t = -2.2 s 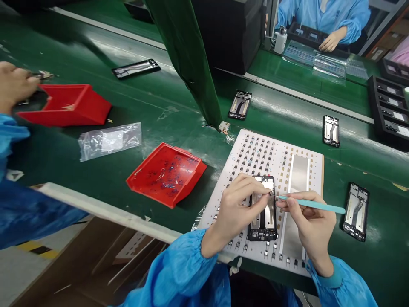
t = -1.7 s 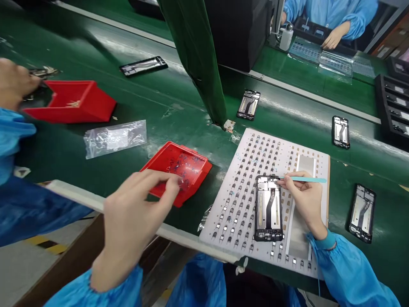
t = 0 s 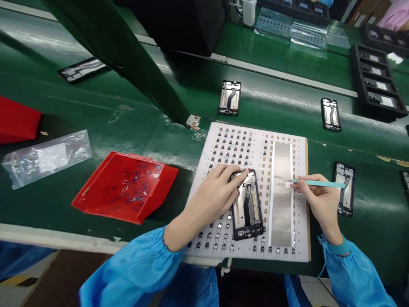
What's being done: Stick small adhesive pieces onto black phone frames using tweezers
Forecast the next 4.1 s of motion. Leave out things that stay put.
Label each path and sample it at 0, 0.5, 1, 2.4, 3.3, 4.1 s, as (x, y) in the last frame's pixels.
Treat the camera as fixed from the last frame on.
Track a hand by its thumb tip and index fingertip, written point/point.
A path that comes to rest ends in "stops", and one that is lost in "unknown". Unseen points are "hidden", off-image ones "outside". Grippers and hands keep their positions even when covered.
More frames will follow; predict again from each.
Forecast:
teal tweezers: (318, 183) (312, 184) (315, 186) (271, 165) (269, 173) (308, 186)
left hand: (235, 185)/(251, 173) (276, 202)/(287, 192) (276, 202)/(287, 192) (235, 179)/(246, 171) (236, 179)/(247, 171) (126, 203)/(156, 200)
right hand: (298, 181)/(300, 181) (295, 183)/(296, 183) (297, 184)/(297, 185) (251, 171)/(256, 170) (253, 175)/(251, 176) (287, 183)/(287, 181)

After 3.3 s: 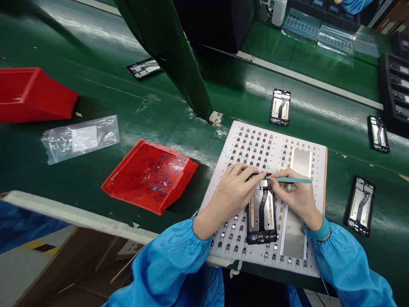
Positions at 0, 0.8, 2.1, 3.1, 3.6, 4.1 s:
teal tweezers: (289, 180) (331, 199) (339, 210) (339, 206) (339, 203) (342, 201)
black phone frame: (262, 210) (263, 211) (244, 78) (252, 87) stops
black phone frame: (146, 67) (146, 67) (146, 67) (146, 67) (178, 134) (208, 197)
left hand: (254, 181)/(266, 174) (160, 194)/(186, 195) (250, 87)/(240, 76) unknown
right hand: (273, 180)/(271, 180) (308, 192)/(307, 190) (323, 206)/(321, 199) unknown

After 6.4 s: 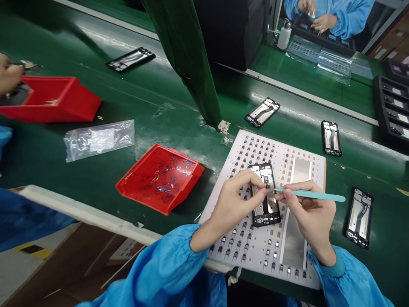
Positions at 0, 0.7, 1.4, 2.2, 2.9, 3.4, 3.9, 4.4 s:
teal tweezers: (310, 194) (289, 162) (314, 166) (330, 206) (330, 181) (287, 158) stops
left hand: (265, 187)/(265, 192) (253, 161)/(253, 173) (254, 171)/(262, 167) (290, 214)/(302, 208) (263, 179)/(273, 177) (254, 168)/(263, 164) stops
right hand: (285, 189)/(285, 190) (272, 162)/(275, 164) (292, 164)/(294, 166) (311, 201)/(311, 202) (304, 181)/(304, 182) (270, 162)/(273, 162) (270, 161)/(273, 161) (270, 165)/(272, 165)

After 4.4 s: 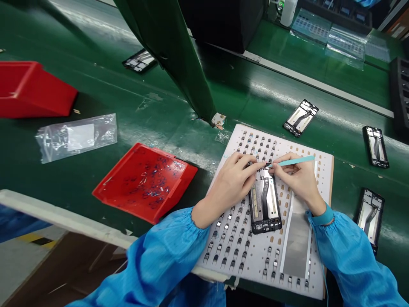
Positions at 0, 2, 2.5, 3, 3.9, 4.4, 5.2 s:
teal tweezers: (292, 161) (295, 171) (303, 192) (304, 199) (304, 197) (306, 198) (323, 206)
right hand: (272, 165)/(274, 165) (276, 172)/(279, 170) (283, 190)/(284, 186) (285, 196)/(284, 194) (287, 194)/(285, 190) (288, 195)/(286, 191) (305, 197)/(301, 192)

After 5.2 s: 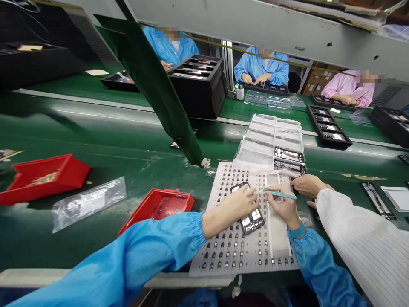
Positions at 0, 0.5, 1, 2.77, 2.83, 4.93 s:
teal tweezers: (279, 194) (284, 189) (279, 192) hidden (289, 189) (286, 192)
black phone frame: (248, 210) (249, 169) (255, 160) (250, 160) stops
black phone frame: hidden hidden hidden (249, 222) (249, 238) (249, 219)
left hand: (246, 209)/(258, 208) (243, 181)/(249, 163) (253, 167)/(256, 157) (233, 199)/(247, 196) (238, 211)/(249, 212) unknown

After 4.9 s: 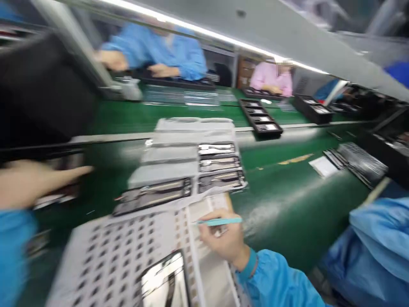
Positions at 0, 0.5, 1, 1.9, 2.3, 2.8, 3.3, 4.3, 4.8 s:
teal tweezers: (219, 222) (242, 246) (302, 306) (174, 228) (174, 229) (157, 250) (137, 303) (193, 249) (198, 247)
black phone frame: (165, 288) (165, 288) (165, 288) (165, 288) (165, 288) (165, 288) (165, 288) (165, 288) outside
black phone frame: hidden (281, 214) (278, 212) (264, 221) stops

